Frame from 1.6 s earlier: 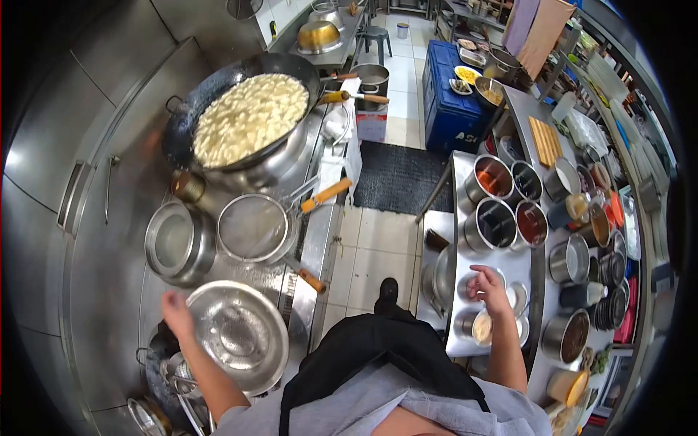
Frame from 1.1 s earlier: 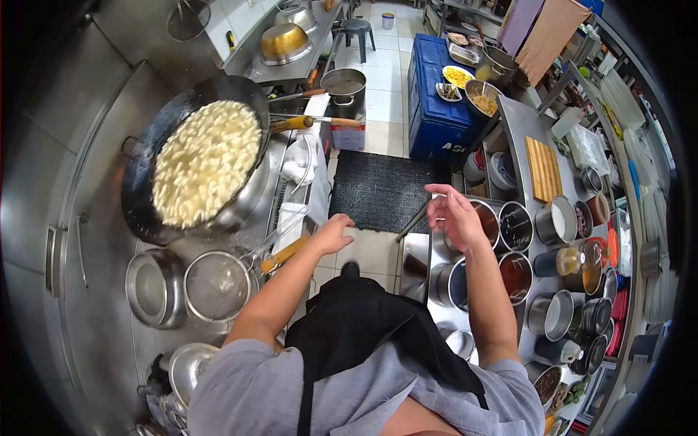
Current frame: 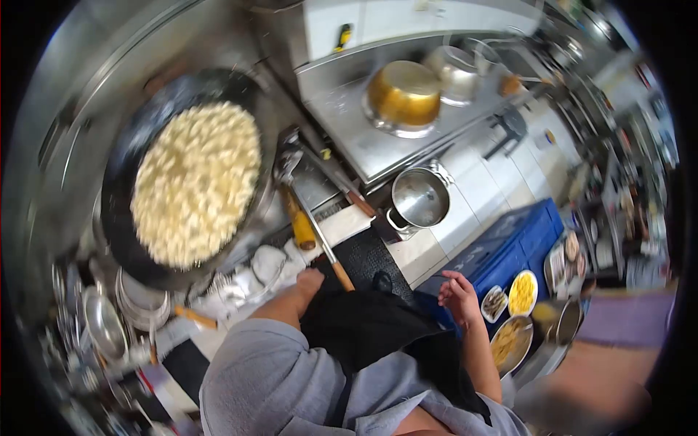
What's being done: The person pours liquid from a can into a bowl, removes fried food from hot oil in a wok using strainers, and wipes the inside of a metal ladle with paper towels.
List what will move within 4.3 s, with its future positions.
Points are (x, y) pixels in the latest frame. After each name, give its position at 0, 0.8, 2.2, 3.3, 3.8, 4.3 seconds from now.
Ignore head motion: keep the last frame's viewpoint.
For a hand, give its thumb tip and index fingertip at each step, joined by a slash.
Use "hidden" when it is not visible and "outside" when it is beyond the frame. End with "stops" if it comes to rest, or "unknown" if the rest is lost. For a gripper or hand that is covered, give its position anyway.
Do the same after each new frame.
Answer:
wire spider strainer with wooden handle: (153, 302) (153, 302) (149, 319) (145, 179) (123, 218) (141, 246)
fine mesh skimmer with metal handle: (142, 292) (142, 292) (134, 308) (165, 151) (154, 155) (207, 147)
white cloth towel: (253, 307) (276, 305) (282, 280) stops
left hand: (316, 281)/(316, 280) (306, 327)/(296, 326) (184, 354)/(183, 354) (149, 263)/(148, 244) (139, 342)/(119, 317) (159, 325)/(152, 311)
right hand: (453, 280)/(446, 274) (337, 312)/(331, 310) (184, 344)/(179, 336) (219, 194)/(211, 179) (284, 199)/(258, 176) (285, 212)/(273, 183)

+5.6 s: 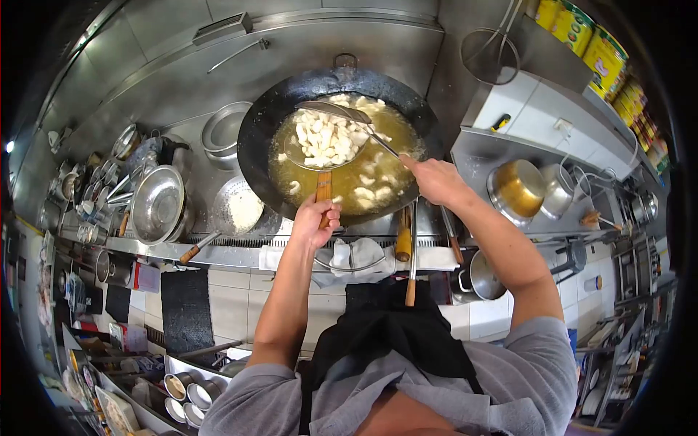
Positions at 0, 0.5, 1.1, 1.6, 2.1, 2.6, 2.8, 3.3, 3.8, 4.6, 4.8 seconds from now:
wire spider strainer with wooden handle: (325, 147) (330, 125) (244, 136) (125, 204) (131, 221) (130, 214) (120, 197) (166, 119) (290, 107) (279, 114) (272, 114)
fine mesh skimmer with metal handle: (336, 112) (344, 93) (265, 99) (121, 176) (134, 198) (138, 168) (158, 110) (319, 88) (349, 107) (369, 99) (368, 99)
left hand: (331, 201)/(331, 192) (339, 179)/(337, 167) (256, 187)/(258, 175) (148, 240)/(147, 231) (147, 259)/(143, 250) (156, 251)/(138, 237) (149, 248)/(132, 232) (174, 198)/(163, 172) (239, 151)/(249, 127) (201, 157)/(217, 132) (202, 157)/(215, 132)
right hand: (426, 179)/(407, 156) (435, 153)/(414, 131) (364, 147)/(337, 122) (185, 175)/(171, 166) (180, 216)/(172, 205) (185, 204)/(178, 187) (214, 174)/(209, 148) (388, 132)/(375, 113) (415, 134)/(403, 126) (474, 130)/(446, 117) (459, 132)/(436, 119)

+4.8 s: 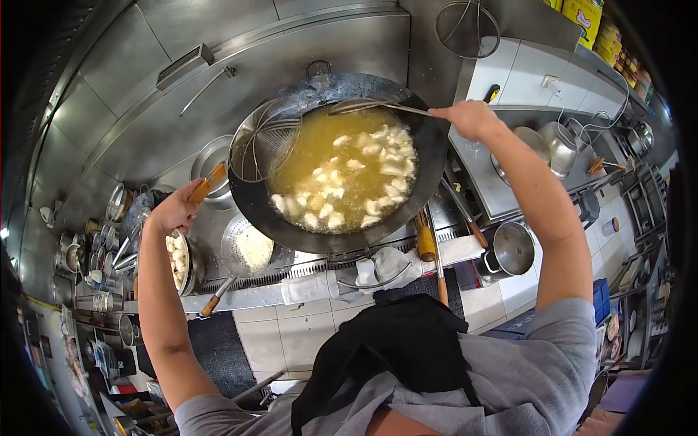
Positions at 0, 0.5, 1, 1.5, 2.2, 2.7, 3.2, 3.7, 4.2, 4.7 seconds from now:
wire spider strainer with wooden handle: (258, 147) (291, 201) (359, 191) (341, 174) (313, 143) (292, 175) (298, 189) (323, 149) (313, 131) (247, 170)
fine mesh skimmer with metal handle: (358, 107) (376, 129) (405, 136) (336, 106) (399, 97) (412, 132) (390, 151) (344, 125) (321, 66) (370, 72)
left hand: (196, 213)/(203, 181) (234, 241)/(241, 225) (326, 243)/(331, 236) (354, 208)/(358, 209) (303, 215)/(303, 204) (282, 241)/(282, 229) (297, 243)/(297, 239) (334, 190)/(331, 189) (319, 174)/(320, 174) (250, 258)/(246, 243)
right hand: (462, 121)/(435, 112) (491, 146)/(464, 136) (479, 232)/(468, 203) (430, 184)/(413, 157) (472, 196)/(464, 169) (462, 230)/(457, 205) (414, 228)/(410, 212) (373, 198)/(370, 183) (396, 165)/(386, 134) (427, 188)/(422, 158)

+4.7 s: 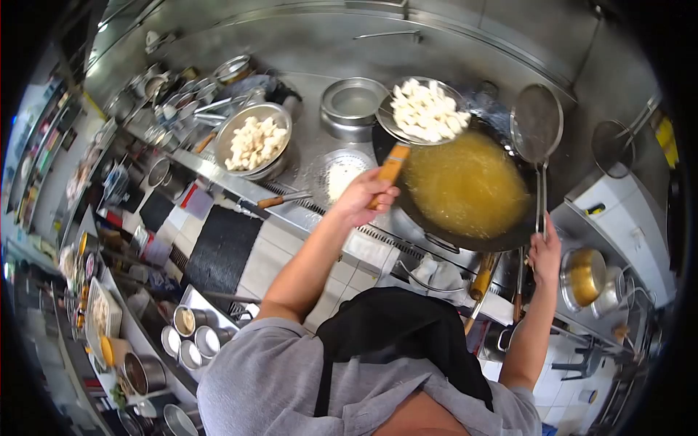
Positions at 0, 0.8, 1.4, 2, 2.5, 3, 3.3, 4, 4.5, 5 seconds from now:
wire spider strainer with wooden handle: (416, 120) (245, 139) (237, 115) (329, 185) (336, 186) stops
fine mesh skimmer with metal handle: (537, 124) (446, 75) (417, 86) (340, 149) (335, 171) stops
single pale fried food piece: hidden hidden hidden hidden hidden (273, 298) (273, 298) (273, 298) (277, 299) (219, 247)
left hand: (389, 184)/(391, 171) (250, 201)/(241, 177) (236, 193)/(226, 168) (315, 246)/(316, 230) (354, 249)/(346, 239) (298, 292)/(297, 293) (274, 297)/(273, 301) (273, 299)/(273, 306) (276, 301)/(276, 306) (217, 246)/(213, 247)
right hand: (537, 235)/(545, 212) (464, 201)/(471, 175) (429, 204)/(437, 178) (373, 233)/(375, 214) (361, 239)/(356, 212) (260, 214)/(257, 211) (260, 209)/(256, 194) (270, 215)/(274, 198) (296, 204)/(292, 187) (262, 208)/(267, 187)

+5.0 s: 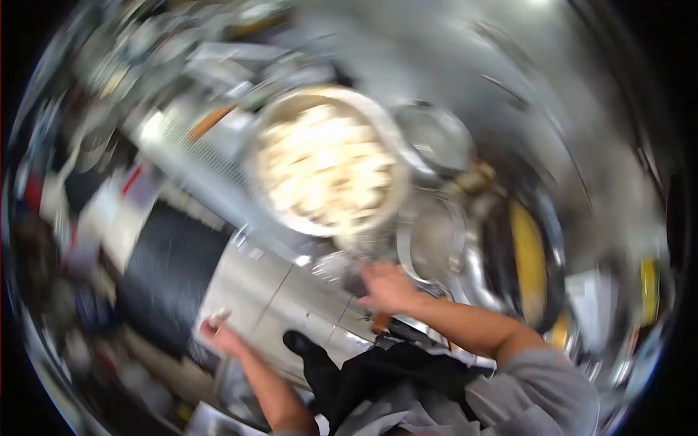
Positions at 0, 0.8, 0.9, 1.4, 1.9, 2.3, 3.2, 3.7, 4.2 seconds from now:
fine mesh skimmer with metal handle: (432, 237) (432, 237) (432, 237) (432, 237) (432, 237) (432, 237) (469, 255) (571, 231) (533, 222)
white cloth towel: (420, 343) (420, 343) (420, 343) (420, 343) (409, 355) (434, 389) (443, 352) stops
single pale fried food piece: (219, 318) (599, 285) stops
left hand: (219, 319)/(210, 321) (599, 238)/(601, 222) (612, 241)/(616, 224) (438, 372)/(430, 361) (430, 392)/(420, 386) (482, 408)/(474, 406) (433, 411)/(420, 401) (440, 398)/(433, 387) (454, 384)/(439, 375)
right hand: (368, 304)/(368, 265) (540, 391)/(536, 384) (526, 399)/(520, 395) (508, 426)/(505, 421) (538, 387)/(535, 377) (479, 400)/(476, 397) (515, 361)/(511, 350) (575, 300)/(576, 286) (554, 286)/(552, 282)

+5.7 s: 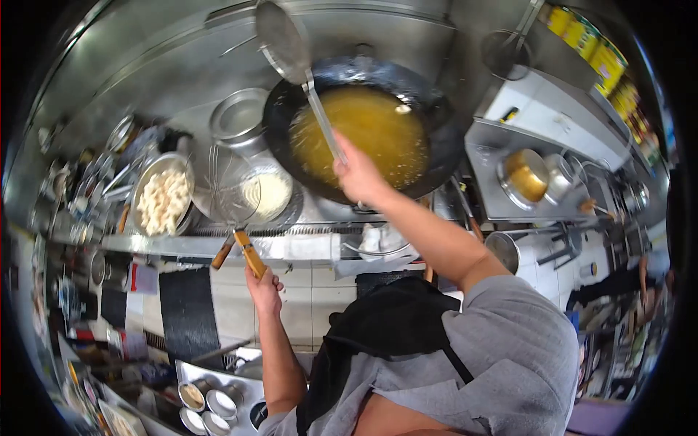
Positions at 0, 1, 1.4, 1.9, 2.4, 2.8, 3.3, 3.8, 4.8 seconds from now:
wire spider strainer with wooden handle: (233, 196) (253, 207) stops
fine mesh skimmer with metal handle: (284, 43) (382, 100) (318, 82) (163, 133) (194, 102) (409, 99) (485, 110) (494, 105) (470, 120)
single pale fried food piece: (402, 109) (359, 99) (291, 86) (156, 159) hidden hidden hidden hidden hidden
left hand: (270, 270)/(260, 261) (266, 301)/(256, 297) (266, 324)/(257, 319) (263, 319)/(257, 312) (265, 312)/(258, 303) (322, 261)/(328, 252) (519, 219)/(515, 216) (517, 184)/(514, 187) (538, 211)/(535, 209)
right hand: (343, 167)/(335, 133) (412, 142)/(410, 141) (355, 129)/(351, 125) (201, 174)/(196, 161) (238, 157)/(231, 143) (453, 183)/(443, 165) (525, 188)/(517, 173) (537, 169)/(529, 157) (518, 169)/(510, 164)

